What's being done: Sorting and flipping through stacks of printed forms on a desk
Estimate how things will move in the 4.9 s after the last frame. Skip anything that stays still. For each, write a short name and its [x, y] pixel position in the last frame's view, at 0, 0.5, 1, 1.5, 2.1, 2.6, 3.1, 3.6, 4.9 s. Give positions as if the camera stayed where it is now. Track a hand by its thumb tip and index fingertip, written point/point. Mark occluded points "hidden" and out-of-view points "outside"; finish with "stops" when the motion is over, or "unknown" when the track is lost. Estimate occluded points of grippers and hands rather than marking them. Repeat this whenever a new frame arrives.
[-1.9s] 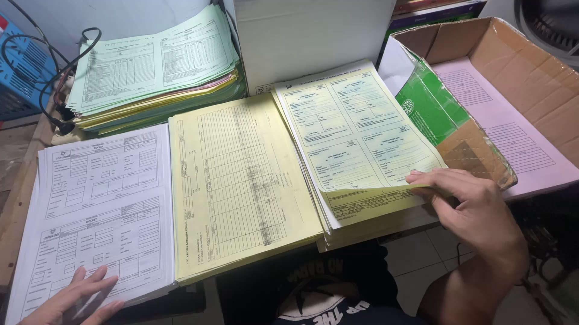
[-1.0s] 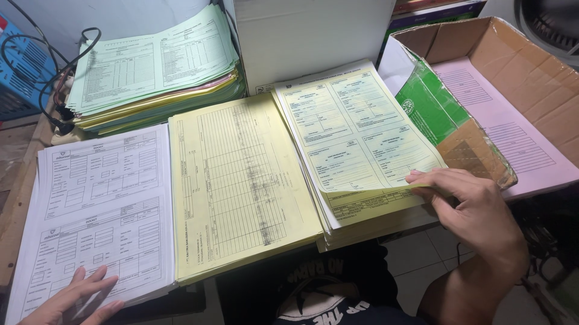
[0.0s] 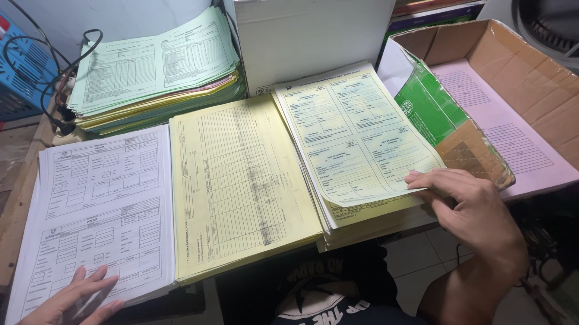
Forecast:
yellow form with four blue-smudged panels: [356, 135] [357, 134] [356, 134] [351, 133] [239, 215] [228, 179] [240, 169] [237, 167] [224, 171]
left hand: [115, 320]/[125, 283] outside/[125, 284] [115, 322]/[127, 284] [117, 317]/[126, 284] [119, 310]/[124, 283] [128, 296]/[115, 267] [222, 292]/[221, 246] [221, 280]/[218, 243] [218, 276]/[217, 244]
right hand: [432, 194]/[408, 187] [432, 195]/[408, 186] [427, 192]/[409, 187] [422, 176]/[405, 168] [291, 258]/[269, 249] [273, 255]/[264, 241] [280, 252]/[258, 238] [353, 211]/[346, 191] [417, 199]/[414, 184]

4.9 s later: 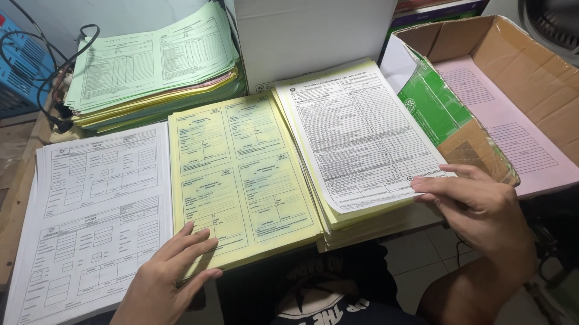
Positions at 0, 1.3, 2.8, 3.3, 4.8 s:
white checklist form: [358, 135] [297, 164] [92, 203] [100, 210] [107, 206]
yellow form with two lined tables: [362, 212] [362, 212] [362, 212] [362, 212] [353, 129]
left hand: [218, 275]/[217, 243] [297, 253]/[304, 229] [60, 292]/[77, 267] [100, 305]/[105, 281] [153, 301]/[126, 259]
right hand: [420, 198]/[417, 183] [319, 266]/[299, 246] [400, 189]/[402, 171] [402, 190]/[403, 168] [406, 201]/[387, 183]

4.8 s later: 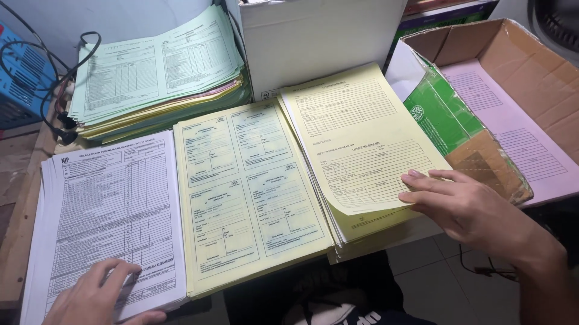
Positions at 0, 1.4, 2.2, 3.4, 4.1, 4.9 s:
yellow form with two lined tables: [364, 142] [298, 193] [240, 197] [251, 184] stops
left hand: [165, 314]/[137, 273] [157, 314]/[147, 282] [163, 317]/[146, 293] [275, 269]/[281, 259] [284, 266]/[284, 261] [284, 264]/[285, 261]
right hand: [418, 215]/[399, 197] [320, 252]/[298, 238] [287, 259]/[260, 241] [445, 225]/[417, 203] [440, 213]/[440, 211] [436, 222]/[433, 216]

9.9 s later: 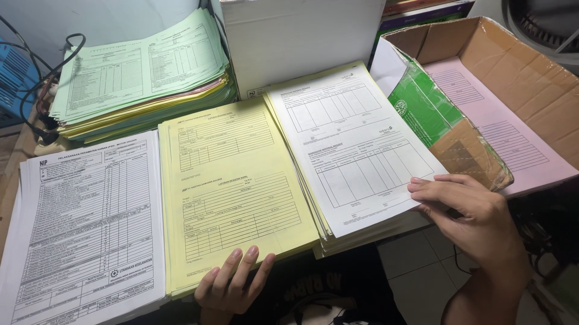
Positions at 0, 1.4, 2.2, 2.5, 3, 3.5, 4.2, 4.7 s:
right hand: [415, 202]/[413, 193] [413, 202]/[412, 194] [411, 210]/[409, 193] [422, 191]/[472, 229] [426, 183]/[436, 206] [403, 197]/[405, 193] [472, 190]/[432, 196] [448, 171]/[442, 159]

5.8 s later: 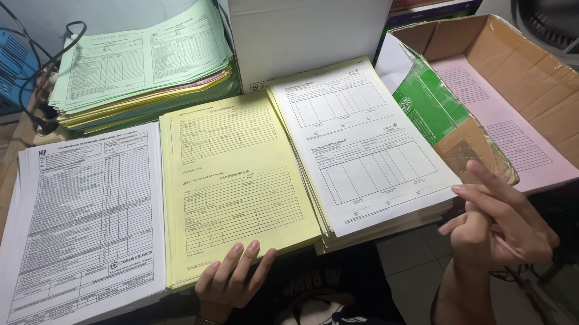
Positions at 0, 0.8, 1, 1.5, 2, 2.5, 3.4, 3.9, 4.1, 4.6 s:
white form with two tables: [349, 135] [349, 135] [349, 135] [349, 135] [349, 135] [349, 135] [347, 139] [338, 152] [308, 165] [232, 187]
left hand: [266, 260]/[272, 249] [265, 261]/[273, 249] [266, 259]/[271, 249] [265, 260]/[272, 249] [266, 258]/[272, 248] [268, 263]/[273, 258] [267, 306]/[264, 290] [280, 305]/[278, 324] [317, 322]/[326, 311] [224, 274]/[240, 250]
right hand: [478, 207]/[461, 191] [482, 171]/[481, 153] [493, 193]/[479, 176] [507, 220]/[481, 218] [470, 202]/[455, 204] [459, 215]/[441, 209] [435, 198]/[416, 190] [376, 229]/[361, 227] [346, 263]/[326, 251] [344, 247]/[340, 239]

